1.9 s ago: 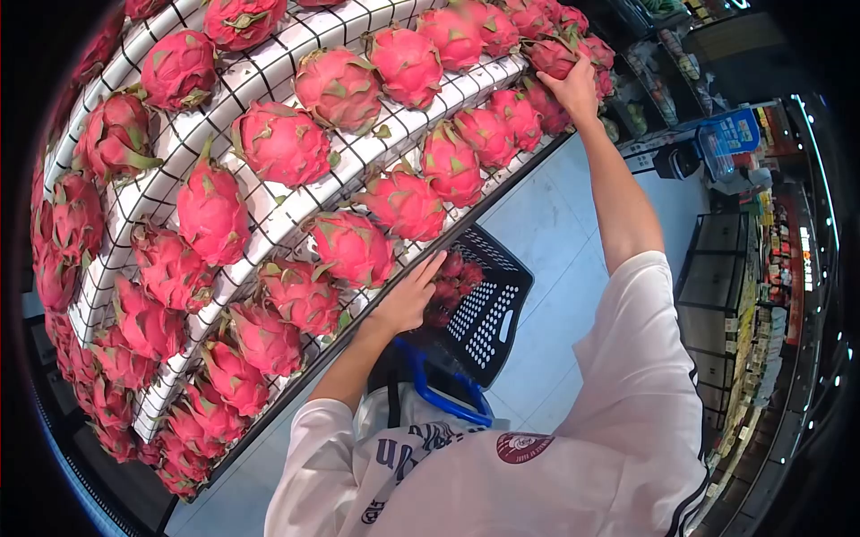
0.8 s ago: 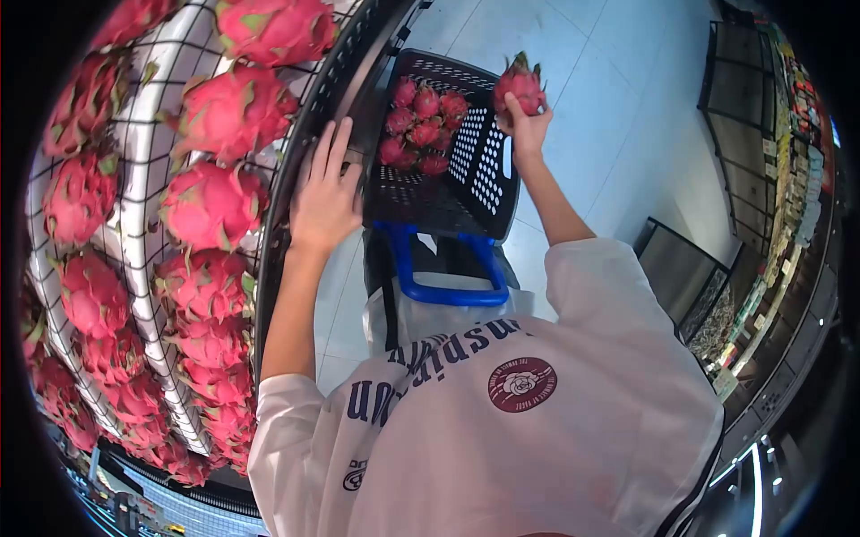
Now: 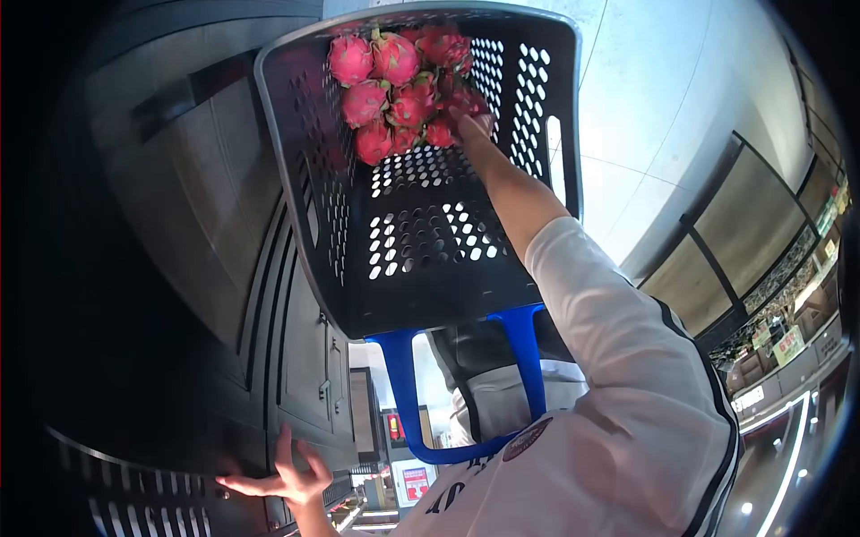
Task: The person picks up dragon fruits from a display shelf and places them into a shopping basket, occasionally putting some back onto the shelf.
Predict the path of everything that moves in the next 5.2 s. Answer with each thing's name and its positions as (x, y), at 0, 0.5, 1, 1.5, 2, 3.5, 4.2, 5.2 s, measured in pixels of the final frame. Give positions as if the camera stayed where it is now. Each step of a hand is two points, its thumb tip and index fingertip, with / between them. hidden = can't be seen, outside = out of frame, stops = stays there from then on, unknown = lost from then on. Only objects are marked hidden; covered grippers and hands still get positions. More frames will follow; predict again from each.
pink dragon fruit: (218, 522) (218, 522) (218, 522) (218, 522) (218, 522) (218, 522) (214, 520) outside
left hand: (292, 446)/(276, 431) (295, 448)/(279, 434) (295, 444)/(277, 428) (304, 465)/(287, 465) (307, 471)/(288, 469) (279, 451)/(234, 491) (297, 440)/(252, 444) (309, 452)/(289, 439)
right hand: (444, 108)/(479, 117) (443, 105)/(479, 101) (450, 184)/(455, 171) (489, 273)/(477, 249) (352, 469)/(326, 467) (282, 529)/outside (247, 520)/outside outside

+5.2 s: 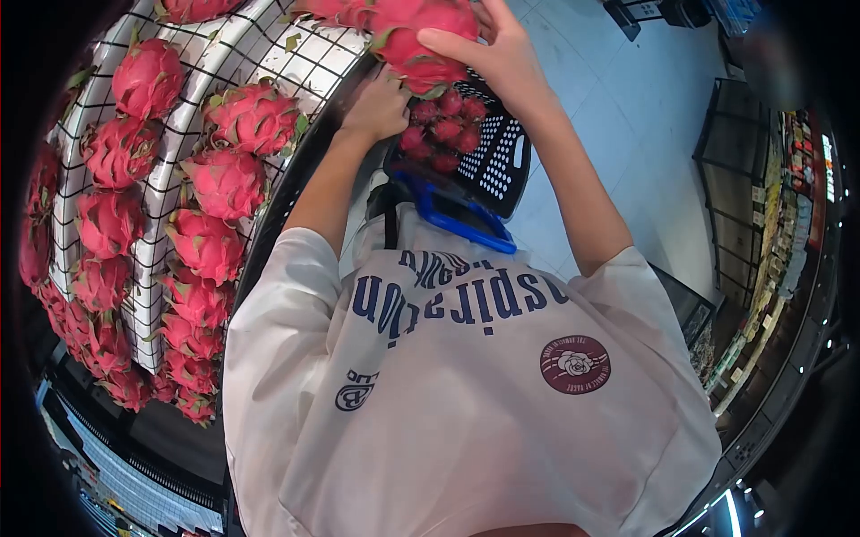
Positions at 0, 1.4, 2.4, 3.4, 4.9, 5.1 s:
pink dragon fruit: (423, 40) (427, 159) (432, 151) stops
pink dragon fruit: (255, 118) (255, 118) (255, 118) (255, 118) (474, 166) (459, 169)
left hand: (402, 115)/(406, 98) (396, 109)/(386, 107) (406, 107)/(411, 96) (401, 91)/(399, 69) (408, 101)/(412, 97) (404, 105)/(402, 102)
right hand: (424, 38)/outside (424, 148)/(447, 166) (449, 162)/(446, 167) (272, 125)/(274, 78) (469, 153)/(472, 163) (454, 157)/(461, 171)

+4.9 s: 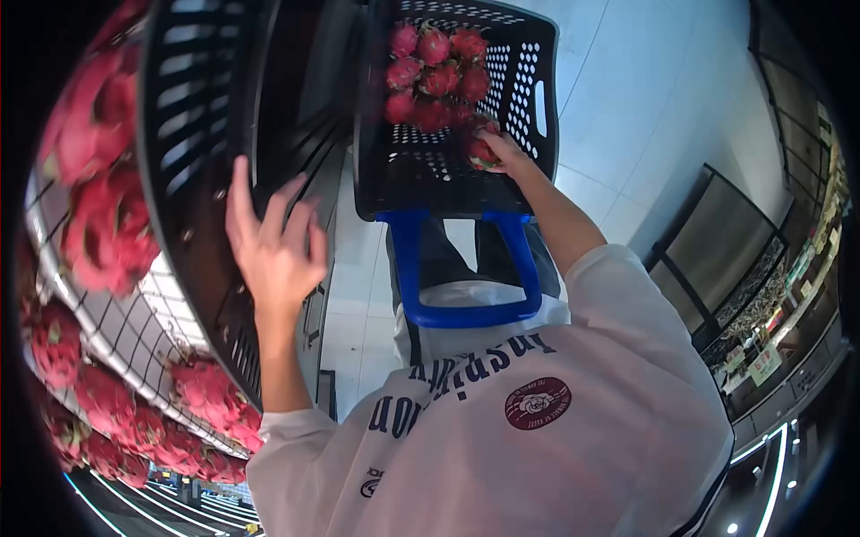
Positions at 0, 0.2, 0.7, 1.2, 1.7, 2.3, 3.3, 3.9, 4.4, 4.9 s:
pink dragon fruit: (482, 145) (470, 133) (461, 129) (465, 123) stops
pink dragon fruit: (202, 385) (202, 385) (202, 385) (202, 385) (202, 385) (202, 385) (206, 393) (216, 430) (522, 163) (475, 115)
left hand: (306, 216)/(310, 201) (304, 222)/(305, 205) (298, 222)/(292, 207) (296, 229)/(285, 214) (308, 220)/(301, 201) (309, 233)/(300, 222) (314, 245)/(303, 235) (304, 219)/(288, 198) (305, 224)/(301, 212) (305, 220)/(303, 204)
right hand: (468, 135)/(480, 135) (458, 124)/(475, 131) (452, 119)/(472, 131) (456, 114)/(481, 130) (453, 128)/(464, 127) (457, 154)/(452, 151) (239, 424)/(173, 394) (232, 477)/(182, 410) (573, 138)/(499, 127) (471, 102)/(483, 104)

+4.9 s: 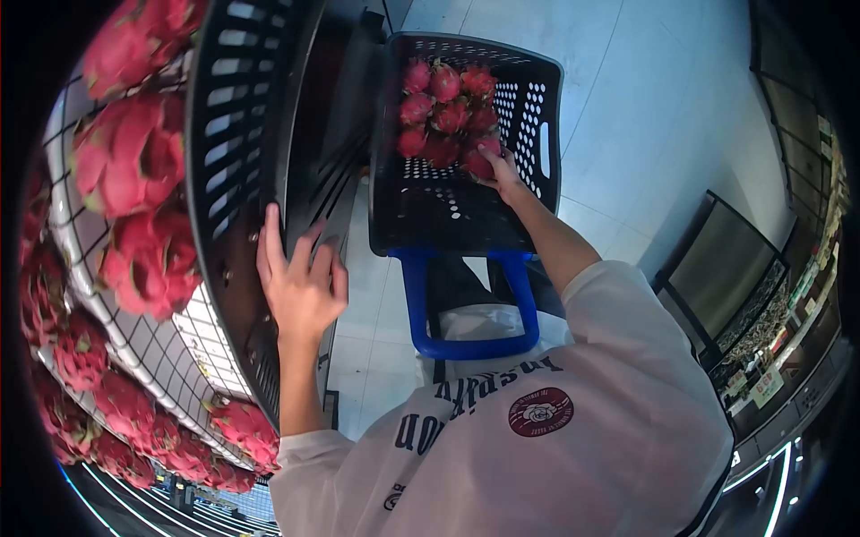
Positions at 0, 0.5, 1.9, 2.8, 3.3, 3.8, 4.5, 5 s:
pink dragon fruit: (484, 156) (435, 94) (429, 87) stops
pink dragon fruit: (148, 259) (148, 259) (148, 259) (138, 283) (147, 320) (457, 132) (479, 118) (459, 90)
right hand: (480, 144)/(492, 145) (420, 91)/(453, 82) (481, 193)/(479, 190) (156, 355)/(88, 345) (169, 383)/(86, 353) (502, 180)/(461, 93) (466, 126)/(497, 123) (445, 99)/(479, 89)

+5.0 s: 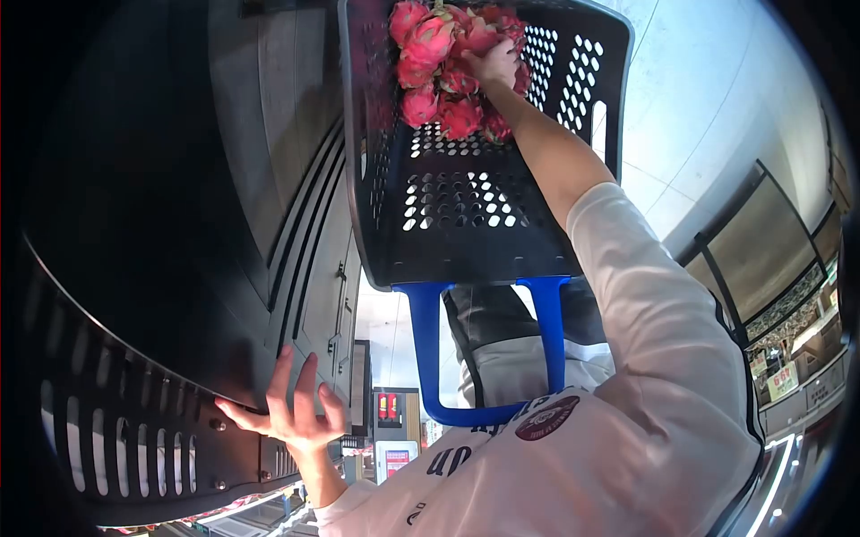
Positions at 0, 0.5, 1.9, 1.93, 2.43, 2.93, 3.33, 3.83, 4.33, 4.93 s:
pink dragon fruit: (276, 469) (276, 469) (275, 471) (274, 468) (266, 474) outside (481, 199) (428, 116) (422, 104) (421, 105)
left hand: (316, 386)/(307, 363) (320, 393)/(308, 371) (325, 415)/(311, 384) (325, 415)/(311, 384) (315, 405)/(306, 390) (341, 473)/(267, 438) (325, 392)/(309, 392) (326, 370)/(309, 389) (317, 375)/(312, 393) (321, 381)/(311, 385)
right hand: (458, 54)/(505, 38) (503, 132)/(507, 128) (299, 486)/(255, 477) (300, 484)/(254, 473) (296, 494)/(244, 474) outside (471, 236)/(490, 158) (409, 129)/(453, 97) (404, 121)/(442, 89) (463, 186)/(466, 179)

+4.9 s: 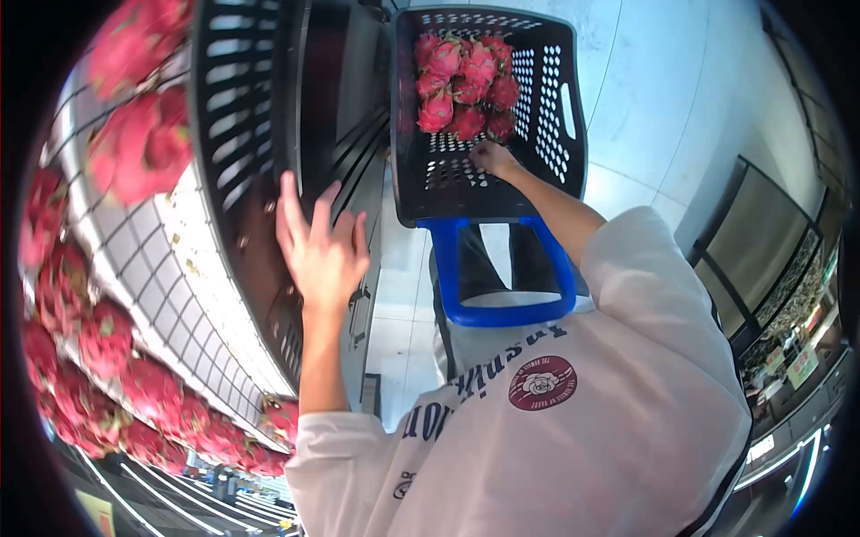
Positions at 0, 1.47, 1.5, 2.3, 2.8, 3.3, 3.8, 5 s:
pink dragon fruit: (140, 145) (140, 145) (140, 145) (116, 172) (503, 77) (513, 152) (471, 118) (466, 110)
left hand: (357, 217)/(347, 223) (352, 235)/(347, 224) (351, 234)/(347, 224) (351, 224)/(344, 217) (354, 224)/(346, 221) (357, 225)/(347, 236) (348, 238)/(342, 252) (352, 228)/(340, 247)
right hand: (468, 157)/(471, 155) (354, 216)/(341, 195) (314, 220)/(297, 195) (120, 219)/(85, 124) (483, 124)/(545, 37) (499, 143)/(523, 140) (458, 120)/(490, 111) (477, 135)/(485, 123)

